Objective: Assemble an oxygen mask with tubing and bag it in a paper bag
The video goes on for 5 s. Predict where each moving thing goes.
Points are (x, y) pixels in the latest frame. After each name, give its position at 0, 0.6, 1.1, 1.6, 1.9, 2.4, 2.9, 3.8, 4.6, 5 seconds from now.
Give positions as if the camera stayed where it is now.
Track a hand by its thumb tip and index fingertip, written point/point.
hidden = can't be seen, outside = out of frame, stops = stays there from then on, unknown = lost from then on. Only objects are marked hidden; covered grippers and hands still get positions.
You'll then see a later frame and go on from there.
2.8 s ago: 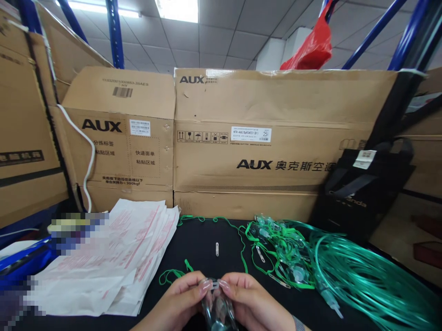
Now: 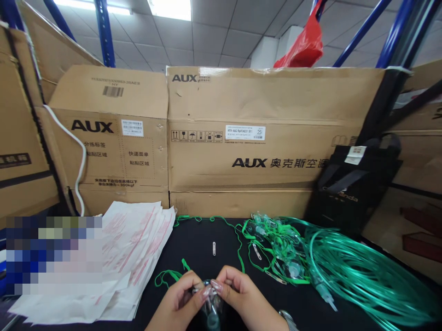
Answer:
clear oxygen mask: (211, 306) (212, 302) (210, 305) (214, 307) (218, 301) (218, 310) (218, 311) (222, 299) (223, 307) (226, 310)
metal nose clip: (210, 291) (212, 289) (210, 289) (211, 290) (213, 287) (213, 293) (213, 296) (213, 284) (213, 294) (216, 297)
left hand: (209, 288)/(201, 305) (206, 286)/(205, 298) (206, 287)/(196, 302) (211, 288)/(205, 302) (216, 307)/(208, 300) (213, 298)/(206, 312) (213, 300)/(206, 315) (217, 307)/(213, 266) (216, 306)/(208, 270) (216, 313)/(211, 275)
right hand: (214, 284)/(218, 292) (221, 274)/(222, 290) (219, 279)/(222, 295) (218, 280)/(223, 294) (223, 274)/(227, 288) (216, 283)/(224, 296) (216, 282)/(226, 299) (224, 271)/(230, 284) (222, 284)/(227, 289) (223, 295)/(230, 291)

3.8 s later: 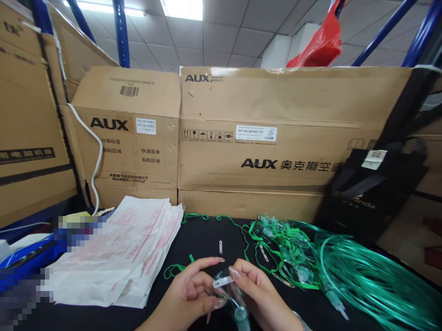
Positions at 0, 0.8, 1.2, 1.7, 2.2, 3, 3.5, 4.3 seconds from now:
clear oxygen mask: (231, 296) (232, 304) (235, 307) (233, 311) (233, 308) (229, 305) (231, 303) (227, 308)
metal nose clip: (222, 281) (222, 291) (225, 294) (225, 296) (224, 295) stops
left hand: (226, 303)/(221, 264) (225, 302)/(216, 267) (225, 309)/(219, 272) (221, 298)/(221, 285) (222, 297)/(219, 278) (222, 302)/(211, 287) (230, 325)/(221, 303) (227, 294)/(212, 305)
right hand: (234, 269)/(239, 283) (231, 281)/(236, 287) (233, 292)/(238, 290) (228, 293)/(230, 290) (229, 290)/(231, 289) (232, 285)/(236, 287) (229, 286)/(235, 286) (223, 295)/(234, 291)

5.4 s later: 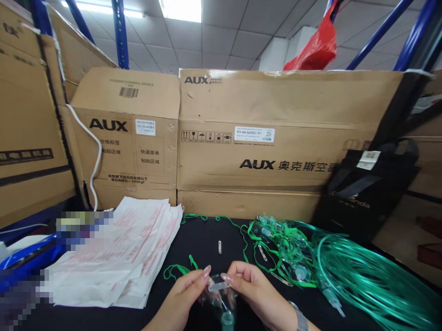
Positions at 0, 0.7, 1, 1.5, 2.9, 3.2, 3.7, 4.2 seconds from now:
clear oxygen mask: (222, 299) (220, 306) (225, 302) (227, 300) (224, 305) (221, 306) (227, 308) (217, 289)
metal nose clip: (218, 286) (218, 290) (217, 291) (219, 286) (221, 290) (220, 290) (222, 293) (210, 273)
green elastic strap: (244, 250) (244, 250) (244, 250) (244, 250) (244, 250) (244, 250) (244, 250) (250, 279)
left hand: (211, 271)/(210, 291) (222, 289)/(212, 303) (216, 275)/(220, 296) (218, 279)/(222, 293) (218, 281)/(210, 297) (219, 283)/(206, 296) (222, 294)/(214, 302) (211, 269)/(209, 284)
right hand: (225, 276)/(230, 285) (222, 284)/(226, 289) (222, 282)/(230, 287) (225, 275)/(232, 283) (228, 266)/(228, 290) (224, 276)/(225, 293) (223, 273)/(223, 286) (272, 293)/(248, 286)

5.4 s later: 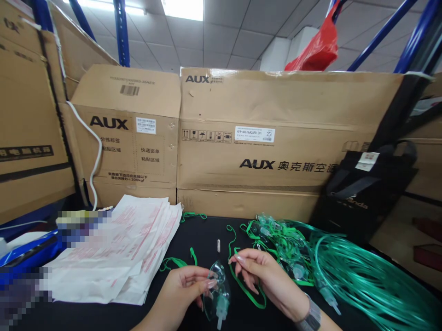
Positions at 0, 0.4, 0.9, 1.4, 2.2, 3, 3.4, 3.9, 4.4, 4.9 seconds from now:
clear oxygen mask: (218, 291) (219, 292) (217, 301) (215, 311) (216, 310) (218, 296) (218, 296) (220, 296) (221, 311) (221, 303)
green elastic strap: (238, 279) (236, 280) (228, 260) (230, 267) (232, 267) (232, 267) (232, 267) (232, 267) (231, 263) (232, 249)
left hand: (216, 280)/(216, 276) (217, 285)/(217, 278) (219, 287)/(220, 283) (219, 292)/(219, 290) (221, 295)/(221, 290) (215, 290)/(222, 288) (216, 292)/(223, 292) (217, 295)/(222, 296) (218, 298)/(211, 272) (219, 298)/(208, 261)
right hand: (236, 255)/(232, 263) (239, 251)/(230, 254) (226, 280)/(228, 291) (228, 294)/(225, 309) (230, 297)/(228, 311) (231, 291)/(230, 301) (232, 295)/(229, 307) (230, 300)/(222, 301) (229, 286)/(232, 293) (225, 289)/(223, 292)

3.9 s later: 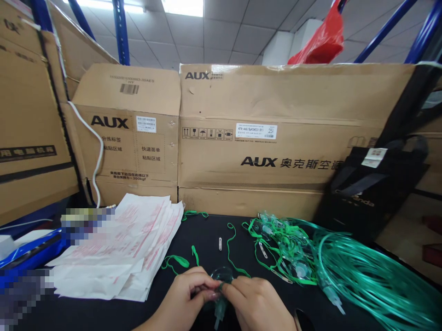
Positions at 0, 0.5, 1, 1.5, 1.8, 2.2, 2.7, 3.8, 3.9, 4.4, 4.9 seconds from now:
clear oxygen mask: (221, 294) (222, 309) (222, 301) (225, 308) (234, 303) (212, 261) (215, 262) (209, 273) (205, 274) (188, 272) (191, 286)
green elastic strap: (233, 266) (232, 262) (232, 247) (234, 241) (246, 287) (236, 291) (215, 302) (233, 276) (242, 278) (238, 270) (238, 281)
left hand: (218, 293)/(223, 294) (219, 295)/(212, 270) (220, 296)/(209, 259) (224, 299)/(218, 311) (230, 299)/(224, 309) (207, 261)/(211, 254) (208, 266)/(212, 258) (205, 256)/(208, 261) (202, 253)/(206, 255) (192, 249)/(190, 250) (200, 252)/(194, 268)
right hand: (231, 298)/(223, 299) (230, 284)/(233, 292) (226, 287)/(224, 290) (223, 279)/(227, 288) (241, 254)/(242, 261) (238, 250)/(247, 267) (240, 259)/(229, 253) (244, 244)/(241, 243) (256, 233)/(259, 240) (291, 226)/(287, 219) (257, 236)/(257, 246)

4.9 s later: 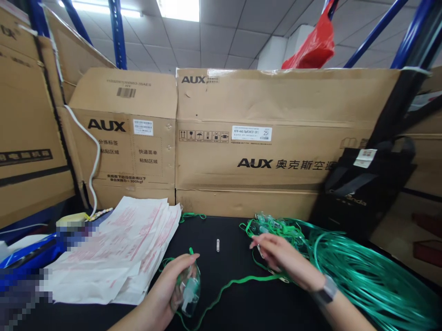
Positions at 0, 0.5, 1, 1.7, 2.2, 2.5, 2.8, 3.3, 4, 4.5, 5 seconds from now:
clear oxygen mask: (188, 288) (197, 282) (198, 285) (193, 266) (200, 279) (201, 283) (204, 282) (206, 287) (206, 277) (210, 280) (212, 283)
green elastic strap: (235, 281) (234, 276) (226, 261) (237, 265) (239, 277) (243, 282) (244, 276) (251, 279) (241, 268) (241, 268) (252, 273)
left hand: (197, 254)/(191, 270) (199, 258)/(198, 263) (200, 257)/(197, 268) (191, 250)/(193, 249) (199, 258)/(197, 269) (203, 259)/(195, 273) (205, 260)/(199, 275) (206, 261)/(201, 256) (206, 265)/(207, 250) (209, 270)/(211, 259) (210, 273)/(213, 263)
right hand: (253, 237)/(254, 246) (281, 279)/(272, 263) (260, 244)/(265, 249) (260, 244)/(250, 226) (240, 254)/(255, 274) (251, 273)/(262, 275) (250, 256)/(241, 245) (249, 253)/(244, 244) (240, 257)/(232, 255) (240, 258)/(232, 253) (240, 252)/(236, 254)

